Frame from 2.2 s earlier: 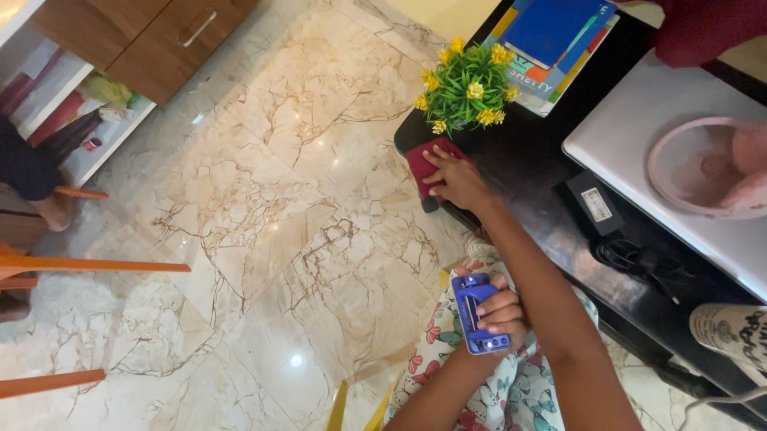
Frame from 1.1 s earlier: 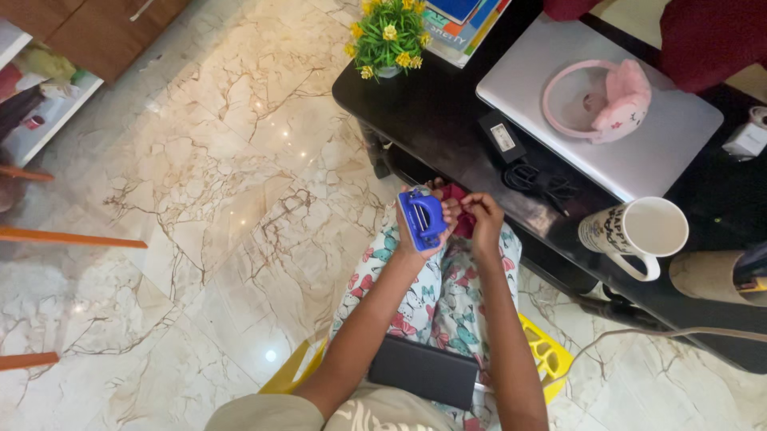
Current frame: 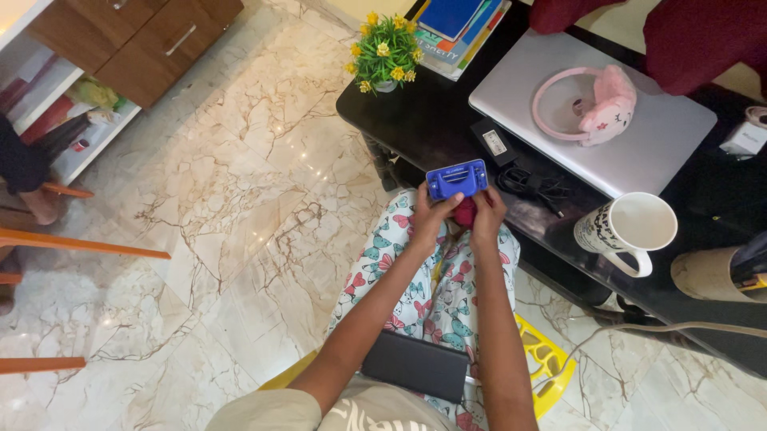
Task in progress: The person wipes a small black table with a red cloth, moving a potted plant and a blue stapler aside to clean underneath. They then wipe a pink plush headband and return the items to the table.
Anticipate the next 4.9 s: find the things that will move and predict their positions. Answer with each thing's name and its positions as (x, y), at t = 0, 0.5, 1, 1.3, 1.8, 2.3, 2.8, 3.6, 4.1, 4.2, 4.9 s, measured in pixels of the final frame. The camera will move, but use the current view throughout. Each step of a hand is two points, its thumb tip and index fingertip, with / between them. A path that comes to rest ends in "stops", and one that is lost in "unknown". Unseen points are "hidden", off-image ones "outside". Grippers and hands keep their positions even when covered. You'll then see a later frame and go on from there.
red cloth: (464, 212) (453, 200) (448, 199) (446, 195) (444, 195) (440, 193) (438, 193) (436, 190) (460, 166) (450, 155) (453, 107)
blue stapler (hole punch): (457, 181) (421, 141) (384, 122) (378, 113) (380, 114) (380, 114) (373, 102) stops
potted plant with yellow flowers: (385, 54) (385, 54) (385, 54) (385, 54) (390, 46) stops
left hand: (459, 195)/(441, 177) (412, 140)/(410, 141) (375, 108)/(368, 113) (366, 100)/(358, 108) (391, 87)/(344, 27) (398, 83)/(365, 32) (395, 117)/(344, 71) (387, 119)/(330, 82) (386, 114)/(329, 80) (389, 115)/(336, 92) (420, 164)/(402, 150)
right hand: (477, 190)/(475, 182) (457, 185)/(457, 179) (452, 183)/(452, 177) (448, 181)/(450, 177) (446, 177)/(448, 173) (442, 178)/(444, 174) (440, 178)/(443, 173) (437, 176)/(440, 172) (445, 169)/(463, 153) (437, 171)/(456, 149) (437, 127)/(438, 107)

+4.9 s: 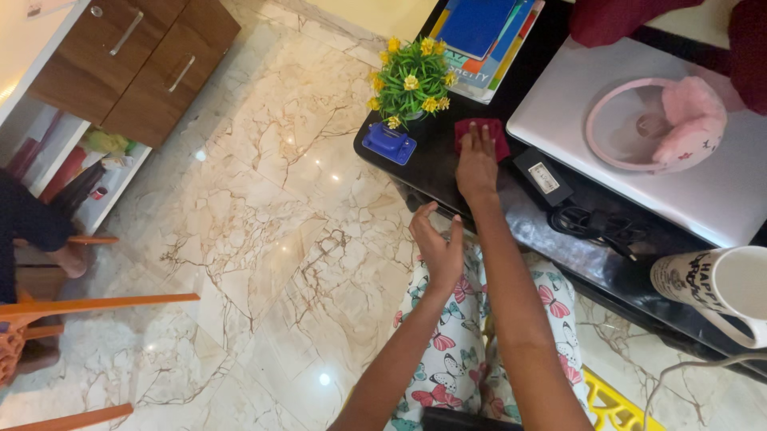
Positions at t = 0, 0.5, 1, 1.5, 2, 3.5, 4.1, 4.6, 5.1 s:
red cloth: (481, 136) (490, 153) (483, 161) hidden hidden (502, 245) (583, 193) (618, 224) (627, 375)
small blue book: (477, 25) (477, 25) (477, 25) (477, 25) (489, 45) (449, 141) (441, 137) stops
pink plush headband: (665, 125) (665, 125) (665, 125) (665, 125) (665, 125) (665, 125) (662, 115) (736, 113) (726, 237)
left hand: (458, 218)/(435, 203) (466, 217)/(443, 203) (471, 213)/(453, 203) (504, 133)/(502, 107) (484, 89)/(488, 71) (481, 193)/(454, 166) (534, 236)/(529, 227) (551, 248)/(543, 235) (570, 338)/(569, 343)
right hand: (465, 160)/(463, 138) (490, 168)/(482, 158) (485, 188)/(461, 165) (475, 219)/(473, 223) (479, 212)/(474, 217) (515, 224)/(505, 223) (617, 160)/(635, 124) (664, 183)/(672, 168) (652, 318)/(674, 297)

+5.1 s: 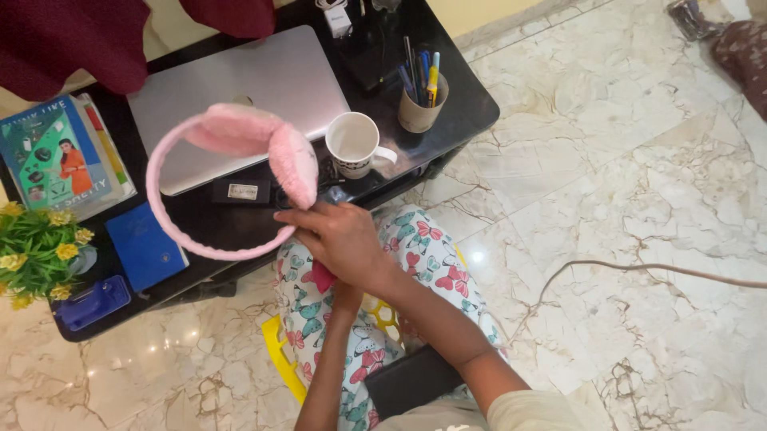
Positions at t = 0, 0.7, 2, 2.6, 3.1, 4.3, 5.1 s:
red cloth: (321, 274) (366, 385) (355, 294) (358, 295) (359, 274) (354, 279) (353, 281)
pink plush headband: (243, 168) (306, 317) (342, 285) (344, 284) (353, 231) (311, 255) (313, 250)
left hand: (367, 257)/(376, 257) (430, 364)/(423, 352) (348, 252)/(348, 248) (340, 255)/(342, 250) (340, 255)/(350, 245) (327, 253)/(318, 244) (330, 256)/(323, 246)
right hand: (294, 233)/(278, 215) (309, 348)/(291, 332) (367, 252)/(356, 252) (377, 251)/(360, 252) (379, 236)/(363, 241) (358, 252)/(359, 244) (355, 262)/(359, 247)

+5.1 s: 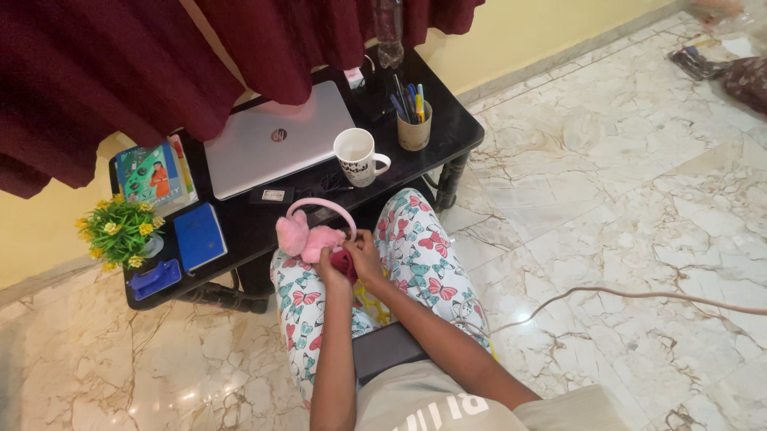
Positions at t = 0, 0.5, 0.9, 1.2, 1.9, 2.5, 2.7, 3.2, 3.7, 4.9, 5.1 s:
red cloth: (343, 261) (324, 265) (332, 255) (337, 250) (334, 246) (342, 242) (340, 242) (339, 237) (347, 238) (370, 222) (367, 222)
pink plush headband: (312, 232) (285, 242) (290, 241) (290, 240) (294, 231) (297, 226) (290, 231) (297, 223) (305, 219) (320, 235) (323, 236)
left hand: (328, 247)/(324, 241) (315, 244)/(320, 243) (316, 246)/(315, 242) (317, 247)/(316, 242) (318, 241)/(326, 236) (316, 243)/(323, 239) (309, 247)/(319, 237) (321, 239)/(330, 236) (327, 239)/(333, 238) (323, 256)/(312, 258) (324, 257)/(314, 258)
right hand: (344, 242)/(350, 234) (311, 283)/(327, 229) (317, 263)/(336, 230) (322, 252)/(337, 233) (329, 257)/(337, 231) (330, 248)/(349, 230) (329, 245)/(350, 235) (330, 246)/(348, 228) (337, 242)/(342, 236) (361, 221)/(370, 222) (359, 224)/(371, 217)

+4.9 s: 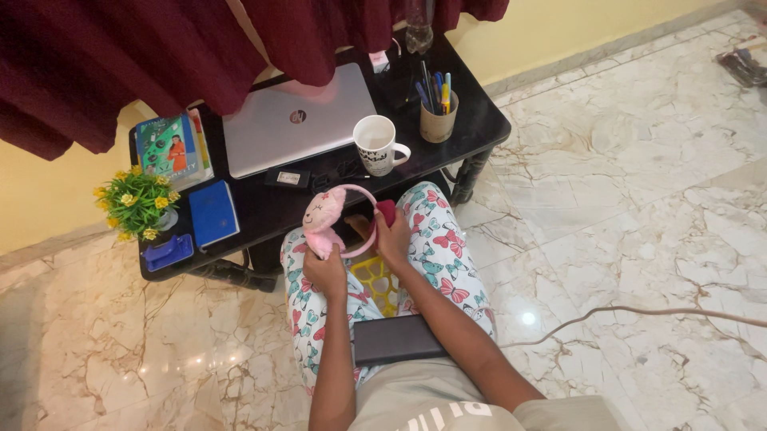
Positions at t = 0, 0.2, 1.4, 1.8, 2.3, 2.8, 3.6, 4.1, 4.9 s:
red cloth: (386, 212) (383, 212) (379, 212) (341, 190) (365, 215) (378, 220) (375, 229) stops
pink plush headband: (334, 221) (337, 222) (339, 227) (307, 218) (320, 238) (330, 215) (352, 211) stops
black power bank: (399, 339) (399, 339) (421, 333) (429, 355) (401, 358) stops
left hand: (336, 243)/(324, 244) (337, 245)/(326, 245) (429, 357)/(414, 301) (435, 375)/(416, 348) (397, 261)/(399, 263) (373, 243)/(364, 228) (341, 250)/(341, 238) (340, 252)/(343, 248) (367, 264)/(371, 265)
right hand: (377, 211)/(386, 212) (375, 213)/(387, 208) (373, 209)/(377, 212) (334, 189)/(338, 189) (357, 210)/(352, 213) (373, 219)/(369, 215) (375, 212)/(377, 197) (368, 216)/(372, 205) (367, 212)/(366, 206)

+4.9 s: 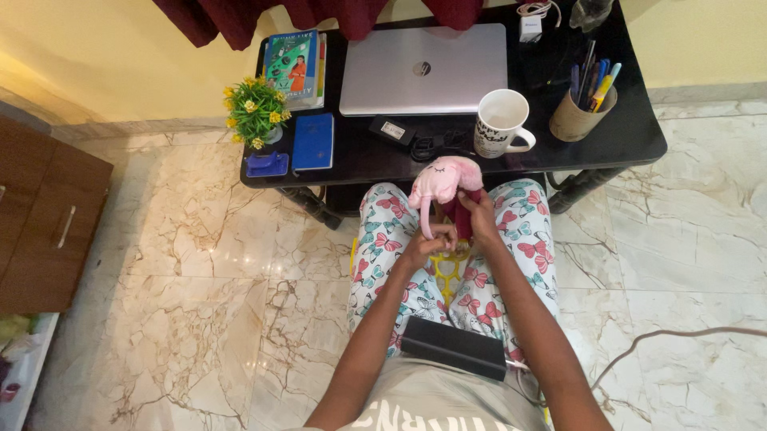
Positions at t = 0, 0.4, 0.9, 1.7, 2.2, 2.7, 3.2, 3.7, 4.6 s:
red cloth: (465, 211) (472, 207) (492, 197) (488, 205) (479, 200) (446, 219) (441, 221) (489, 193) (475, 191)
pink plush headband: (443, 189) (446, 186) (449, 191) (450, 199) (427, 200) (403, 190) (405, 184) (436, 180) (434, 205)
left hand: (446, 245)/(449, 247) (433, 215)/(439, 226) (435, 221)/(438, 235) (424, 216)/(425, 215) (393, 208)/(391, 218) (374, 203)/(380, 219) (385, 198)/(391, 211) (420, 200)/(387, 189) (412, 200)/(409, 190)
right hand: (462, 194)/(461, 187) (471, 190)/(477, 189) (478, 192)/(498, 181) (472, 196)/(478, 189) (461, 199)/(469, 190) (436, 206)/(445, 201) (424, 216)/(440, 205) (475, 185)/(490, 176) (468, 195)/(476, 176)

